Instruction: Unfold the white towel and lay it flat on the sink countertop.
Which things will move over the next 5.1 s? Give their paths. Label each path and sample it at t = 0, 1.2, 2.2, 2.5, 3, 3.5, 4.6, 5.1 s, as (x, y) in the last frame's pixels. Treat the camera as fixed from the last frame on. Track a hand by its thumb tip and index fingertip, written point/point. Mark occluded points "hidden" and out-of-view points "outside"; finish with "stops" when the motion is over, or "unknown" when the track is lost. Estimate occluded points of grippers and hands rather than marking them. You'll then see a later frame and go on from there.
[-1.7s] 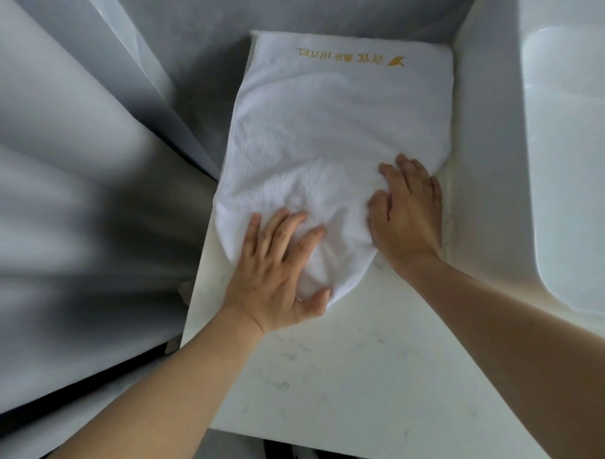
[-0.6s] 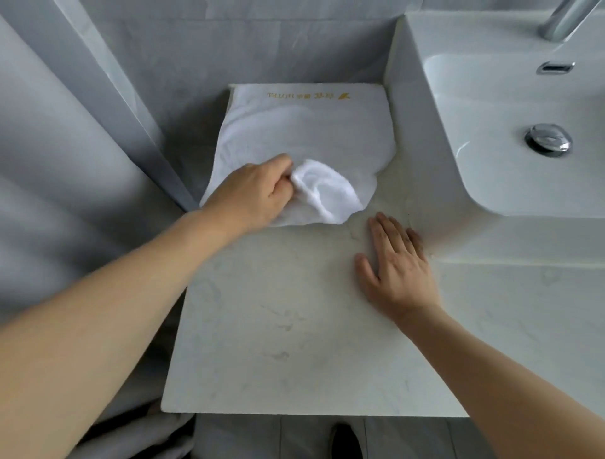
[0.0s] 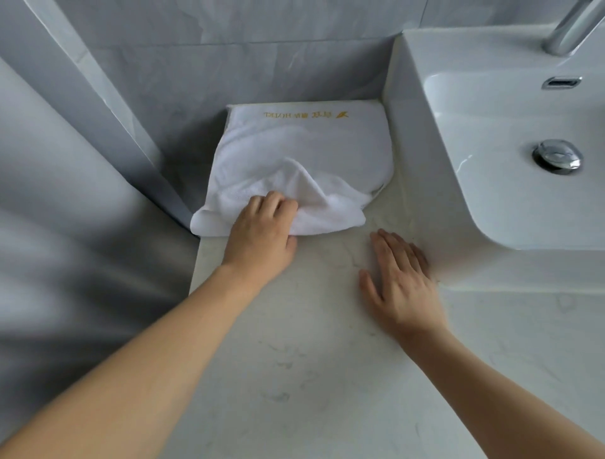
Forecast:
white hotel towel with gold lettering: (301, 168) (285, 261) (287, 238) (280, 247) (275, 260) (290, 269) (316, 339) (309, 306)
left hand: (280, 238)/(284, 218) (256, 238)/(265, 225) (304, 305)/(290, 270) (297, 359)/(291, 318) (287, 350)/(273, 346) (271, 294)/(287, 293) (255, 404)/(246, 339) (273, 317)/(264, 274)
right hand: (365, 268)/(378, 238) (351, 278)/(348, 248) (389, 271)/(387, 259) (388, 273)/(385, 248) (363, 289)/(374, 277) (355, 283)/(349, 296) outside (345, 307)/(355, 266)

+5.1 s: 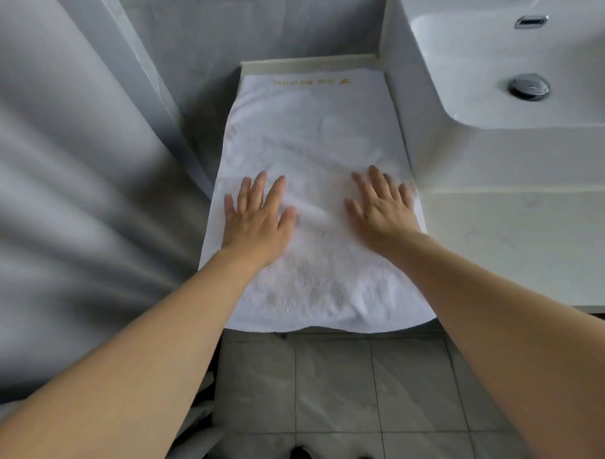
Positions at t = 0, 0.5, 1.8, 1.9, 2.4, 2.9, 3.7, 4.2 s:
white hotel towel with gold lettering: (317, 203) (317, 208) (326, 164) (324, 159) (324, 152) (321, 151) (322, 146) (327, 146)
left hand: (287, 208)/(279, 179) (279, 173)/(271, 145) (299, 98)/(288, 79) (298, 96)/(289, 76) (298, 86)/(287, 67) stops
right hand: (346, 199)/(354, 173) (331, 133)/(341, 113) (339, 94)/(348, 75) (338, 91)/(347, 73) (335, 84)/(344, 64) (333, 79)/(344, 68) (333, 77)/(338, 61) (326, 78)/(326, 65)

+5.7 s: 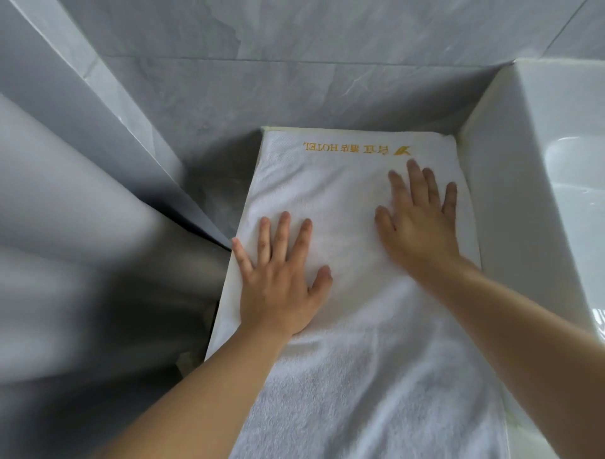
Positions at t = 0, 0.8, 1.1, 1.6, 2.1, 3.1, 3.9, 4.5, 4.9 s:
white hotel towel with gold lettering: (359, 293) (361, 327) (354, 332) (352, 359) (353, 375) (343, 409) (343, 435) outside outside
left hand: (324, 264)/(306, 218) (339, 321)/(338, 264) (322, 413)/(319, 344) (323, 407)/(318, 339) (326, 414)/(320, 338) (279, 449)/(259, 382) outside outside outside
right hand: (385, 204)/(398, 170) (398, 273)/(412, 232) (397, 272)/(412, 231) (404, 278)/(419, 239) (402, 446)/(407, 380) (406, 457)/(409, 375) outside outside outside

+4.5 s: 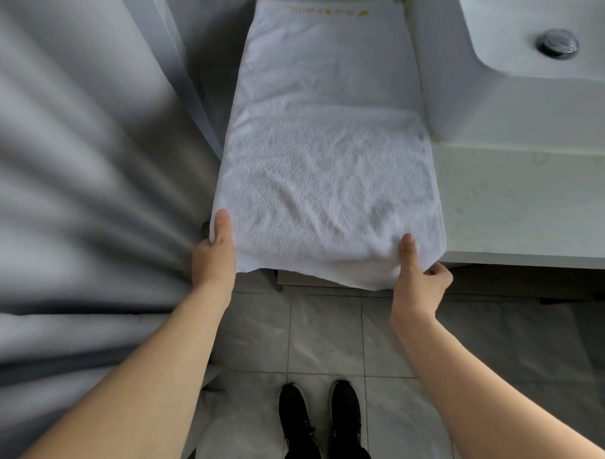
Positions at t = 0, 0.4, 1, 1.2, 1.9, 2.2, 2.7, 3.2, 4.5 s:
white hotel towel with gold lettering: (329, 151) (331, 154) (330, 90) (332, 81) (324, 37) (333, 61) (329, 77) (322, 72) (325, 72)
left hand: (221, 204)/(231, 235) (214, 222)/(215, 246) (202, 200)/(217, 165) (223, 137)/(221, 148) outside outside/(245, 2) outside outside outside/(248, 4)
right hand: (408, 233)/(420, 255) (434, 240)/(424, 267) (472, 155)/(478, 132) (464, 127)/(468, 98) outside outside outside/(396, 8) outside/(395, 1) outside

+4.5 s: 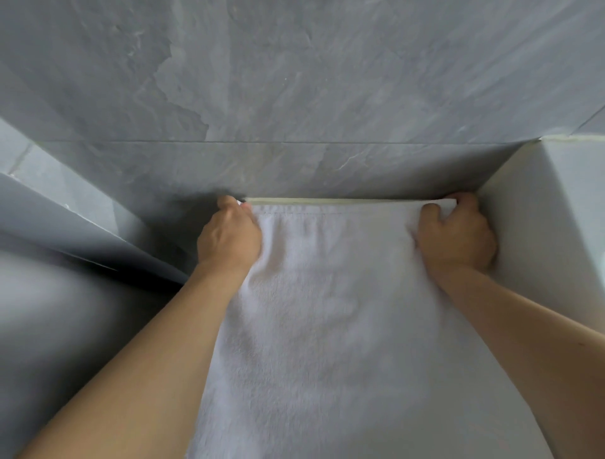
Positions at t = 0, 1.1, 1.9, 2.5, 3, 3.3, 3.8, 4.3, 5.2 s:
white hotel towel with gold lettering: (350, 336) (357, 333) (356, 341) (363, 343) (362, 338) (360, 342) (359, 343) (357, 346) (356, 351)
left hand: (242, 200)/(232, 210) (360, 247)/(346, 216) (350, 255)/(336, 211) (297, 252)/(279, 211) (322, 342)/(305, 286) (321, 338)/(304, 280) (336, 364)/(316, 300) (360, 416)/(343, 350) (298, 422)/(275, 346)
right hand: (436, 203)/(450, 202) (442, 203)/(450, 202) (405, 233)/(401, 204) (414, 255)/(423, 218) (418, 255)/(424, 217) (410, 291)/(420, 246) (396, 371)/(397, 311) (395, 375)/(396, 310) (430, 399)/(434, 334)

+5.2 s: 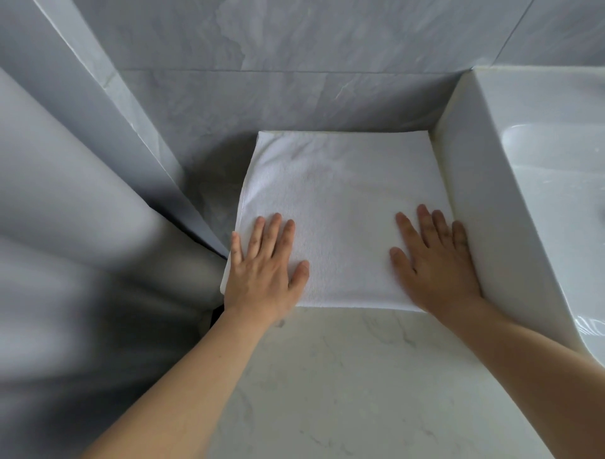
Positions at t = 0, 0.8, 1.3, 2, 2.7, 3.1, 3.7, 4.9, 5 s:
white hotel towel with gold lettering: (345, 220) (349, 222) (348, 223) (362, 292) (353, 261) (352, 263) (348, 255) (346, 238) (345, 237)
left hand: (303, 260)/(287, 218) (290, 307)/(304, 252) (270, 286)/(297, 257) (249, 236)/(245, 236) (267, 200)/(261, 203) (264, 207)/(259, 212) (247, 183)/(247, 195) (264, 235)/(229, 206) (248, 238)/(219, 218)
right hand: (397, 250)/(403, 217) (363, 313)/(366, 243) (406, 286)/(399, 259) (429, 255)/(426, 240) (416, 222)/(413, 207) (411, 215)/(420, 215) (401, 188)/(421, 215) (368, 232)/(375, 198) (367, 233)/(375, 199)

